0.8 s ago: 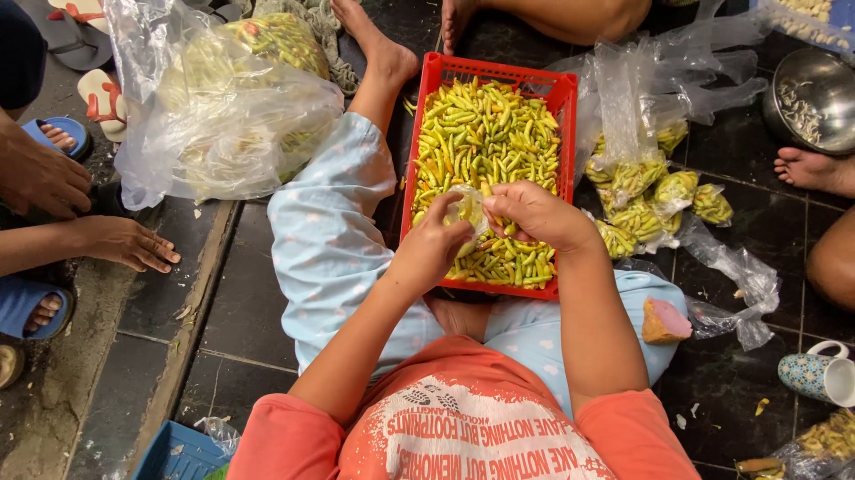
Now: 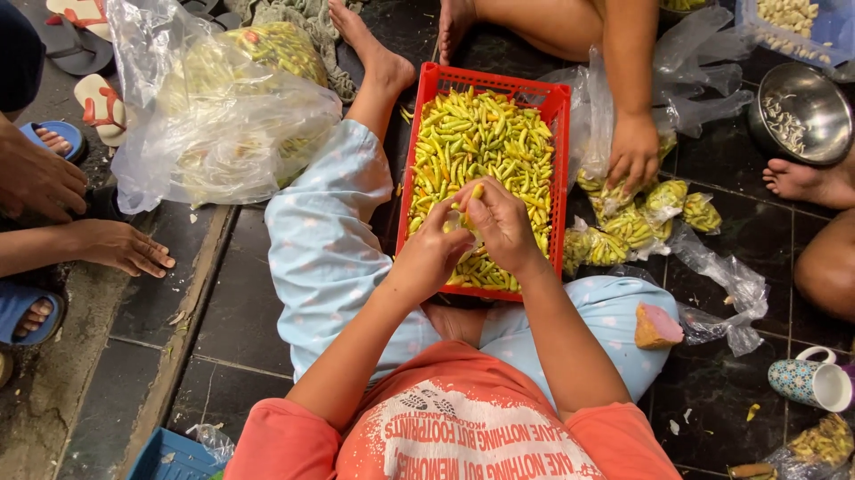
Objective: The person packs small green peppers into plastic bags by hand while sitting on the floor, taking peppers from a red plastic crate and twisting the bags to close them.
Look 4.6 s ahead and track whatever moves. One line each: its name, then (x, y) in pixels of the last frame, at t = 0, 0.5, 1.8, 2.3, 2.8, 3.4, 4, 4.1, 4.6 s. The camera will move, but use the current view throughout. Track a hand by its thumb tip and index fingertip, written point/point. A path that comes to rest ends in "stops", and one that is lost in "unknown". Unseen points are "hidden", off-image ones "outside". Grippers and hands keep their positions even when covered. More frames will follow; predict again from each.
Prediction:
small clear plastic bag of peppers: (461, 221) (466, 227) (463, 211) (470, 210) (471, 211) (464, 223) (475, 266) (470, 322) (437, 351)
handful of small green peppers: hidden hidden (507, 211) (531, 179) (482, 198) hidden hidden hidden hidden
left hand: (471, 246)/(473, 245) (468, 245)/(470, 243) (461, 226)/(458, 228) (467, 231)/(464, 232) (470, 234)/(465, 235) (463, 230)/(459, 230) (493, 297)/(491, 241) (500, 304)/(496, 308) (477, 348)/(475, 336)
right hand: (473, 197)/(463, 214) (465, 217)/(463, 207) (514, 182)/(504, 186) (548, 141)/(532, 146) (504, 154)/(491, 163) (460, 239)/(472, 218) (475, 265)/(471, 255) (478, 268)/(476, 275) (687, 316)/(612, 282)

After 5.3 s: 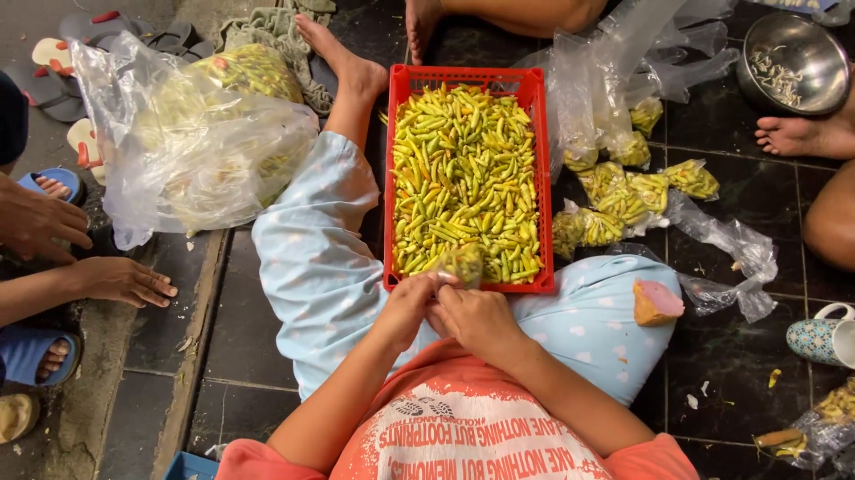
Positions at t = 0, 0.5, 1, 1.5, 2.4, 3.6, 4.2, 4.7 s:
small clear plastic bag of peppers: (461, 265) (468, 251) (476, 305) (470, 303) (465, 293) (560, 221) (587, 171) (587, 171)
left hand: (442, 273)/(450, 294) (470, 288)/(463, 288) (469, 308)/(473, 302) (468, 309)/(465, 302) (460, 283)/(461, 278) (378, 177)/(380, 159) (404, 198)/(400, 189) (397, 162)/(401, 143)
right hand: (435, 310)/(448, 307) (469, 288)/(474, 289) (472, 284)/(480, 280) (478, 290)/(477, 275) (470, 285)/(470, 292) (583, 196)/(577, 201) (544, 223)/(551, 213) (539, 225)/(541, 221)

